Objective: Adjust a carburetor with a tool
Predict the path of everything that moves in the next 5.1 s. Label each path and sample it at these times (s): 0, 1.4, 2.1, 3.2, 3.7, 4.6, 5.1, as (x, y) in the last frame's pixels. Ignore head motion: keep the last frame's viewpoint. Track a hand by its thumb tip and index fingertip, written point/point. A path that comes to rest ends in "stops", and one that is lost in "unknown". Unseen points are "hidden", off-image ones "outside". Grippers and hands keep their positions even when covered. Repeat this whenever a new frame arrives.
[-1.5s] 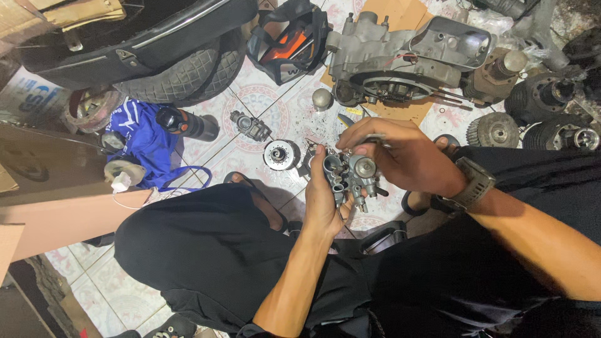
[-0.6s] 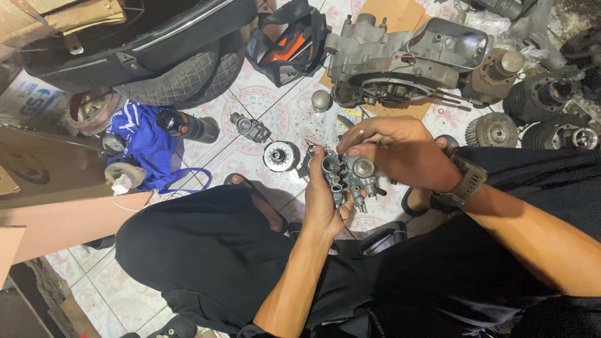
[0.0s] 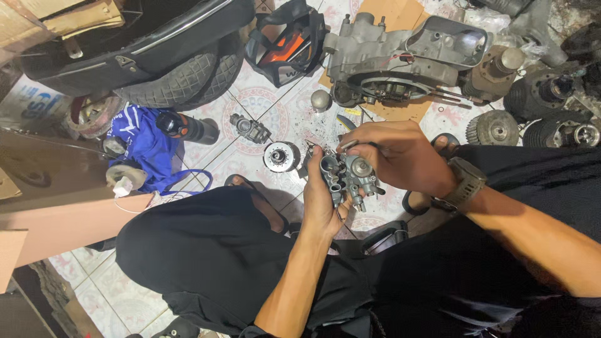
grey metal carburetor: (347, 176) (344, 179) (339, 177) (341, 182) (342, 188) (327, 159) (322, 150)
small thin metal wrench: (353, 144) (355, 126) (352, 137) (353, 142) (359, 137) (381, 124) (368, 113)
left hand: (319, 151)/(343, 165) (315, 157)/(338, 138) (309, 160)/(325, 141) (322, 168)/(340, 145) (326, 174)/(351, 153) (306, 151)/(332, 136) (303, 143)/(325, 133)
right hand: (346, 142)/(342, 149) (351, 128)/(351, 121) (347, 142)/(350, 135) (349, 150)/(346, 140) (350, 147)/(352, 138) (380, 122)/(381, 124) (368, 125)/(369, 125)

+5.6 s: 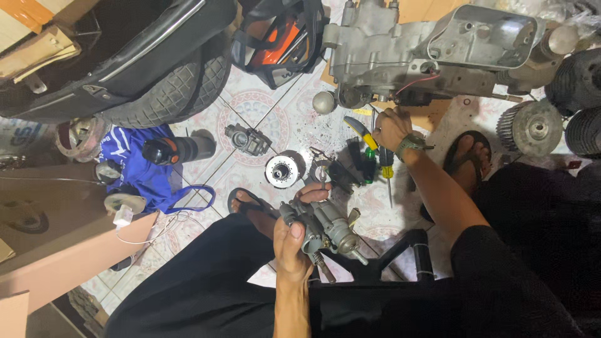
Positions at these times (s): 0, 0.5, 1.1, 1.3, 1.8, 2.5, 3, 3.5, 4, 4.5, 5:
grey metal carburetor: (321, 228) (324, 237) (322, 230) (323, 229) (326, 240) (340, 285) (353, 298) stops
small thin metal wrench: (377, 112) (377, 111) (376, 110) (375, 109) (379, 127) (394, 203) (379, 233) (380, 246) (379, 264) stops
left hand: (300, 226)/(326, 197) (302, 237)/(330, 204) (301, 227)/(329, 199) (301, 227)/(327, 199) (304, 235)/(334, 205) (317, 283)/(350, 241) (333, 293)/(366, 252) (337, 283)/(371, 248) stops
right hand: (379, 132)/(381, 128) (382, 122)/(383, 120) (376, 129)/(382, 124) (377, 129)/(380, 123) (390, 130)/(384, 129) (395, 204)/(377, 190) (394, 222)/(379, 206) (398, 231)/(390, 236) (387, 253)/(380, 256) (388, 258)/(384, 263) (387, 260)/(376, 254)

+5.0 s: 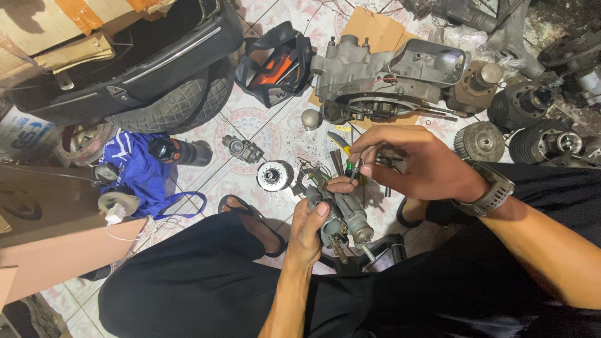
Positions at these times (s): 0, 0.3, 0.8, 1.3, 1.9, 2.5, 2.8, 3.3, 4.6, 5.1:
grey metal carburetor: (340, 217) (340, 216) (316, 203) (296, 184) (301, 187) (326, 215) (330, 215) (318, 202) (268, 192) (272, 186)
small thin metal wrench: (357, 169) (356, 170) (370, 144) hidden hidden hidden (333, 179) (352, 169) hidden (353, 191)
left hand: (325, 202)/(352, 186) (326, 202)/(352, 186) (288, 188)/(317, 172) (271, 173)/(300, 162) (277, 173)/(307, 161) (295, 191)/(333, 179) (302, 192)/(337, 179) (286, 181)/(317, 171) (235, 186)/(257, 180) (238, 180)/(263, 173)
right hand: (361, 167)/(353, 158) (361, 162)/(353, 163) (369, 136)/(371, 129) (381, 135)/(378, 141) (385, 141)/(387, 143) (345, 176)/(321, 161) (340, 184)/(330, 178) (364, 157)/(358, 141) (368, 182)/(364, 173) (352, 193)/(352, 187)

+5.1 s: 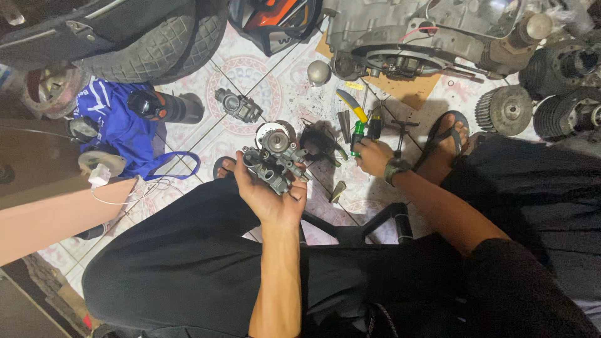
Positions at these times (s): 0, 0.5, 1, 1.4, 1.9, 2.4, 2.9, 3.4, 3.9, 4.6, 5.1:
grey metal carburetor: (276, 160) (281, 155) (285, 154) (284, 158) (294, 154) (297, 162) (291, 171) (283, 170) (281, 168) stops
Y-shaped socket wrench: (380, 103) (380, 103) (380, 103) (380, 103) (381, 104) (384, 112) (371, 130) (380, 143) (390, 137) (380, 160) (368, 173)
left hand: (237, 152)/(265, 143) (247, 149)/(278, 142) (256, 149)/(283, 142) (252, 149)/(278, 142) (263, 143)/(292, 135) (262, 152)/(287, 141) (254, 163)/(279, 154) (241, 164)/(269, 152) (240, 160)/(269, 152) (241, 160)/(274, 152) (245, 169)/(274, 152)
right hand: (357, 159)/(358, 152) (389, 129)/(390, 123) (387, 125)/(391, 118) (385, 130)/(389, 120) (379, 123)/(388, 119) (383, 123)/(388, 121) (369, 128)/(372, 131) (376, 132)/(370, 130) (384, 149)/(369, 125) (380, 156)/(364, 152) (367, 168)/(354, 162)

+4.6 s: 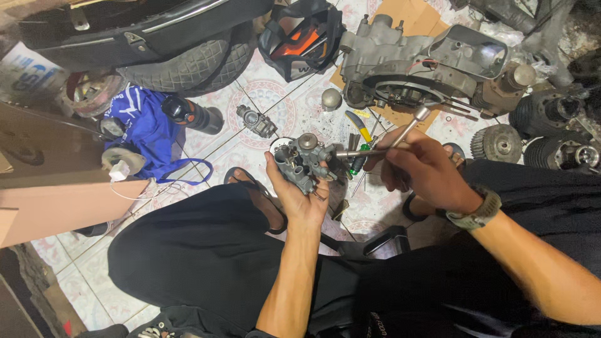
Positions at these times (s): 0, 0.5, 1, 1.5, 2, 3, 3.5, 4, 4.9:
grey metal carburetor: (301, 161) (298, 160) (295, 160) (287, 162) (289, 162) (290, 161) (291, 160) (296, 160) (297, 162)
Y-shaped socket wrench: (390, 151) (380, 157) (385, 155) (382, 164) (383, 153) (395, 147) (424, 129) (395, 141) (383, 166)
left hand: (267, 150)/(295, 148) (268, 160)/(293, 151) (261, 157)/(284, 149) (254, 158)/(275, 155) (257, 158)/(278, 155) (256, 156)/(280, 153) (257, 160)/(278, 149) (266, 156)/(286, 153) (266, 158)/(285, 152)
right hand: (389, 152)/(375, 148) (378, 157)/(367, 152) (381, 154)/(371, 148) (384, 171)/(368, 123) (391, 157)/(363, 138) (396, 130)/(388, 150) (413, 119)/(409, 150) (387, 142)/(370, 151) (373, 153)/(355, 145)

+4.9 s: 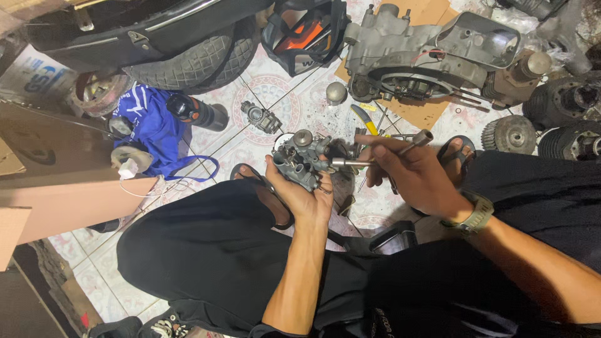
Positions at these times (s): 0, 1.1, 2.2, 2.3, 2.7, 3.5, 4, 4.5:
grey metal carburetor: (300, 159) (306, 163) (300, 167) (293, 164) (331, 180) (333, 178) stops
Y-shaped socket wrench: (387, 162) (409, 127) (433, 116) (437, 113) (430, 117) (417, 121) (451, 117) (459, 106)
left hand: (270, 155)/(289, 149) (275, 155)/(316, 134) (268, 152)/(317, 137) (261, 154)/(309, 133) (302, 158)/(359, 143) (304, 156)/(363, 146) (305, 151)/(360, 143) (304, 153)/(359, 144)
right hand: (377, 149)/(358, 141) (403, 115)/(376, 101) (427, 108)/(403, 88) (430, 105)/(410, 83) (422, 101)/(391, 88) (410, 129)/(390, 110) (432, 116)/(405, 103) (466, 93)/(431, 72)

